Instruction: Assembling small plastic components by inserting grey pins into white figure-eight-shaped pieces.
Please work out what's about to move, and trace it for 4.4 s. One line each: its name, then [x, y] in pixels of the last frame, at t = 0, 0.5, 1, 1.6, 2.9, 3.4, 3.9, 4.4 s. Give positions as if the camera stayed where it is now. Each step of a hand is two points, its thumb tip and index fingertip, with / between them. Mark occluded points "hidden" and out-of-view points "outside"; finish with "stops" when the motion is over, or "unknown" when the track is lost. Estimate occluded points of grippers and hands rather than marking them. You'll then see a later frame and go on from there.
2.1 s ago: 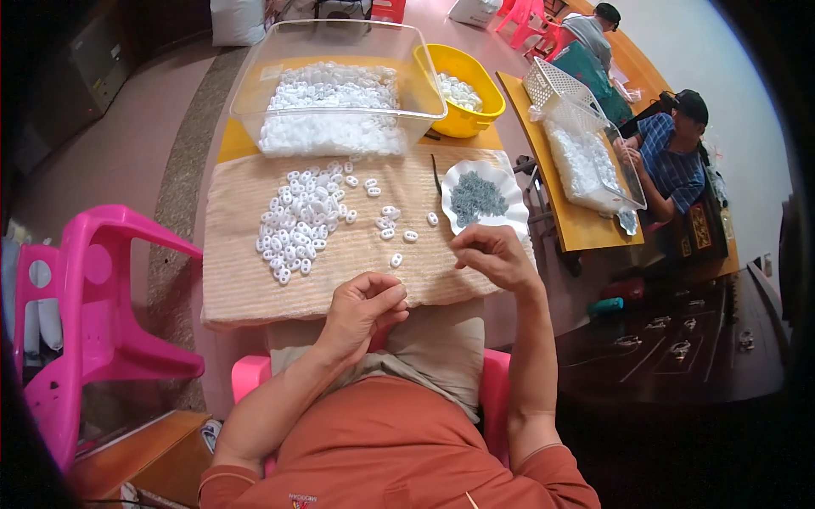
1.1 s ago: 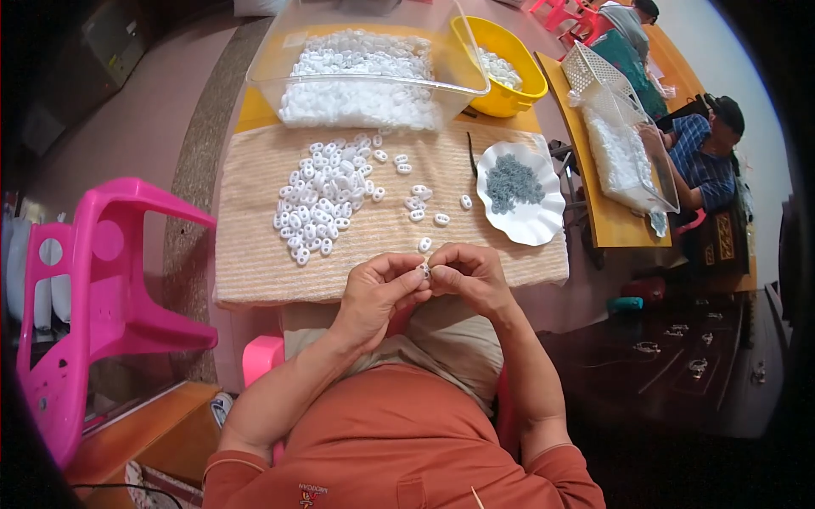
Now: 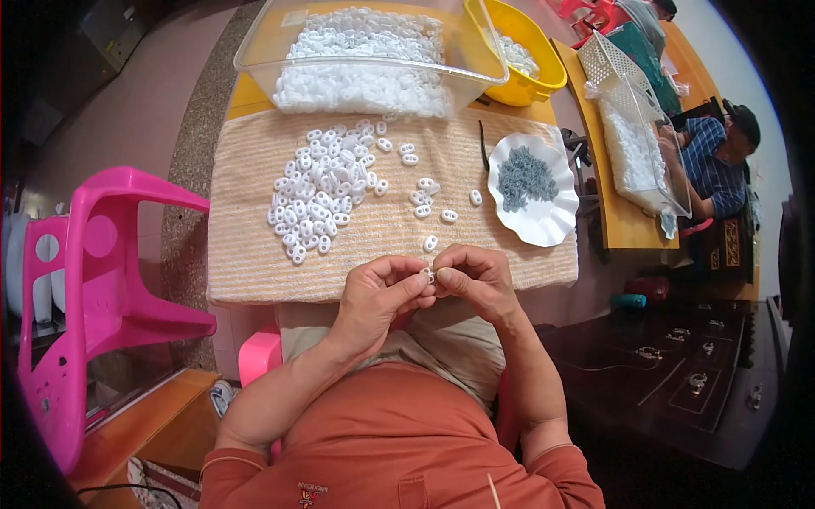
small white figure-eight insert: [428, 275] [428, 277] [425, 280] [425, 273] [428, 275] [420, 268] stops
left hand: [422, 274]/[425, 267] [423, 277]/[427, 270] [422, 283]/[425, 273] [419, 273]/[425, 265] [424, 277]/[428, 268] [415, 269]/[419, 260] [411, 267]/[414, 257] [408, 264]/[412, 255]
right hand: [441, 273]/[437, 274] [440, 276]/[435, 276] [436, 282]/[431, 283] [436, 280]/[429, 267] [438, 281]/[434, 276] [443, 252]/[435, 237] [442, 249]/[443, 241] [443, 249]/[437, 240]

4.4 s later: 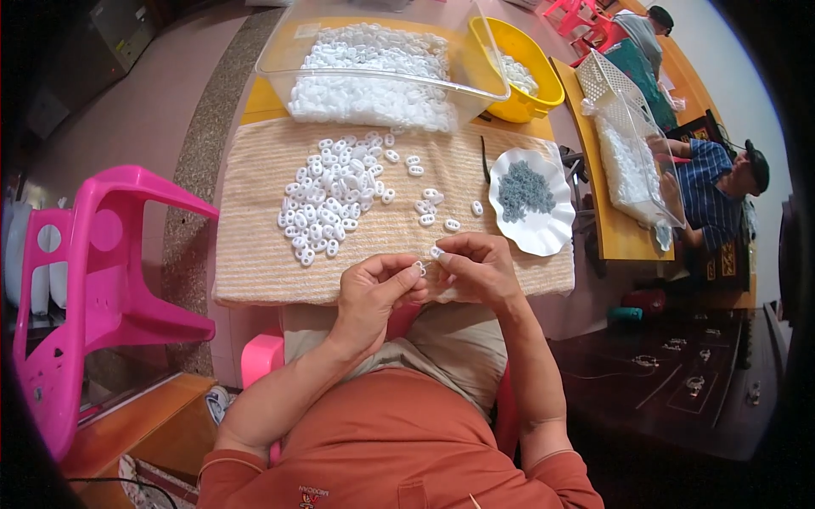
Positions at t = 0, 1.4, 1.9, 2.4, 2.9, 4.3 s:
white oval two-hole shell: [437, 253] hidden hidden [443, 260] [439, 268] [434, 273]
right hand: [445, 257]/[439, 248] [453, 257]/[450, 249] [454, 261]/[451, 253] [446, 272]/[439, 251] [443, 277]/[432, 255] [440, 283]/[427, 260]

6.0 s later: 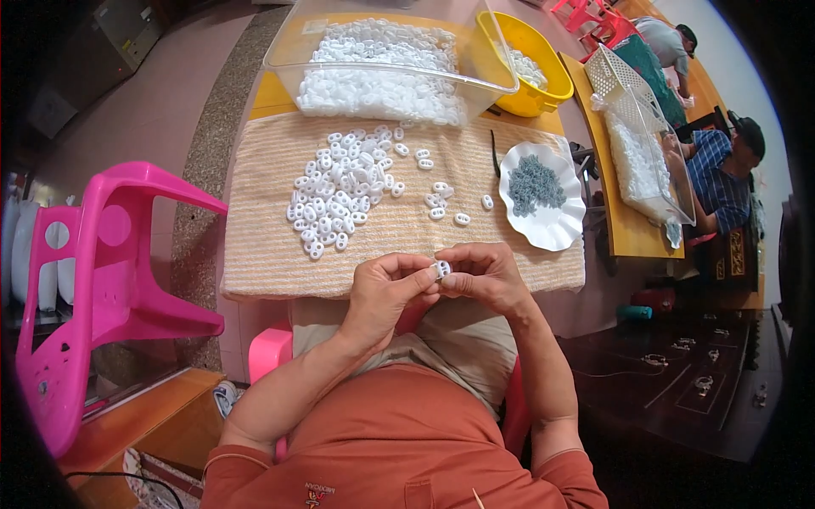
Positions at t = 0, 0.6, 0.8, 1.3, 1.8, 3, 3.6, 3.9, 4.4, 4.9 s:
right hand: [448, 280]/[437, 257] [448, 282]/[437, 258] [447, 283]/[437, 258] [448, 287]/[439, 261] [445, 286]/[436, 259] [440, 289]/[432, 265] [440, 282]/[435, 259] [450, 268]/[448, 256] [577, 73]/[578, 73] [550, 159]/[551, 154]

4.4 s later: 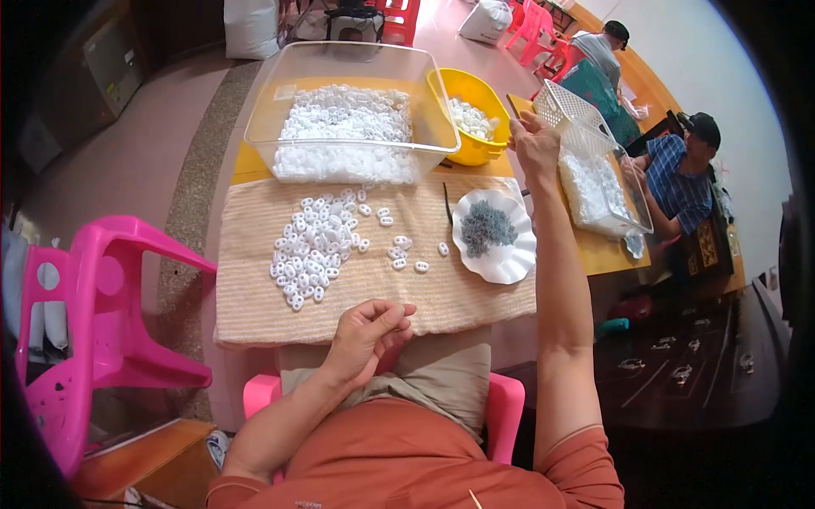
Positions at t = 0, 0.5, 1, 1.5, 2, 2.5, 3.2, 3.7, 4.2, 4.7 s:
small white figure-eight insert: [393, 252] [393, 252] [393, 252] [393, 252] [394, 252] [395, 251] [395, 301] [392, 306] [397, 307] [403, 311]
left hand: [395, 310]/[401, 310] [396, 309]/[403, 309] [396, 309]/[402, 309] [394, 307]/[402, 308] [394, 307]/[401, 305] [394, 307]/[401, 307] [390, 303]/[396, 301] [383, 300]/[386, 302] [395, 310]/[395, 300] [401, 313]/[402, 308]
right hand: [516, 116]/[518, 116] [497, 201]/[498, 195] [496, 250]/[497, 239] [445, 258]/[443, 246] [413, 263]/[406, 252] [402, 254]/[407, 251] [402, 302]/[398, 295] [423, 304]/[424, 296] [495, 256]/[498, 245] [496, 254]/[497, 246]

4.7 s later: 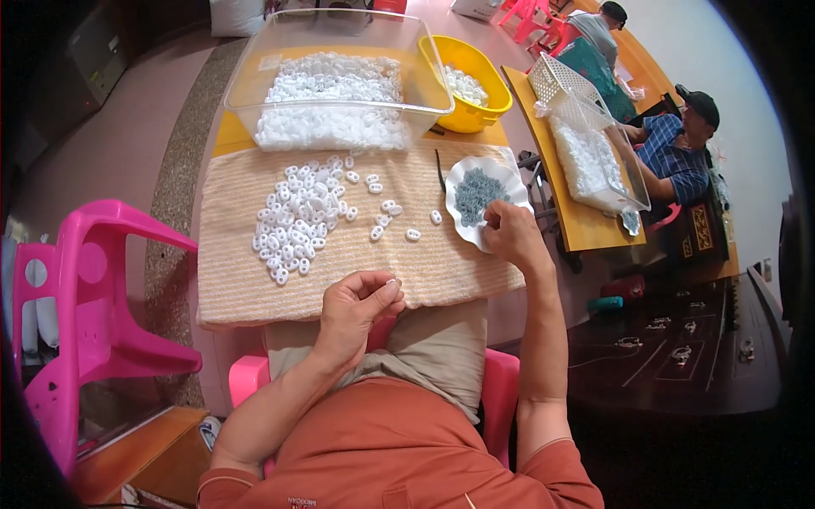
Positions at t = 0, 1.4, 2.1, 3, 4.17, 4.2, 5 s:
right hand: [492, 225]/[493, 217] [411, 282]/[405, 282] [409, 284]/[405, 282] [411, 283]/[406, 282] [408, 284]/[399, 285] [408, 283]/[399, 284] [418, 244]/[421, 236]

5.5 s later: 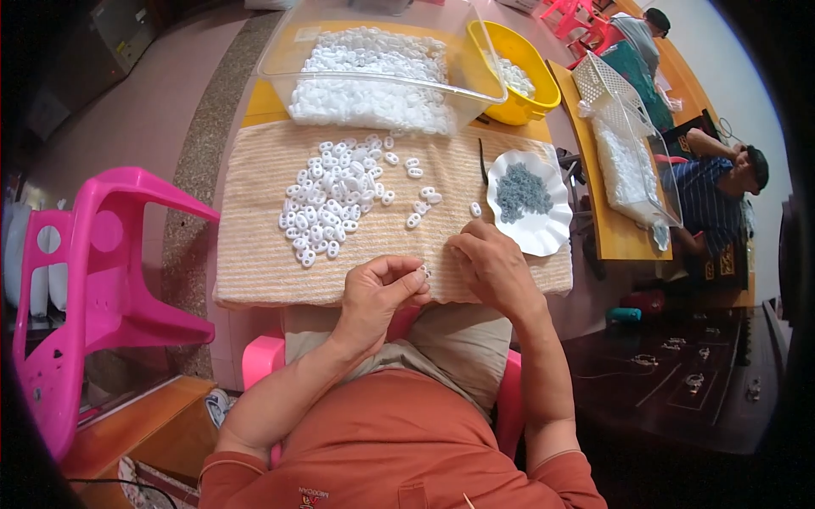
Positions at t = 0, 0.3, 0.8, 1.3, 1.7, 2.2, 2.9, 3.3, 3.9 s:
white oval two-hole shell: [445, 236] [444, 236] [442, 247] [441, 259] [439, 264] [438, 264] [434, 269] stops
right hand: [464, 250]/[458, 244] [465, 245]/[452, 236] [456, 252]/[450, 236] [444, 271]/[436, 251] [443, 278]/[433, 256] [444, 279]/[431, 256] [439, 286]/[427, 263] stops

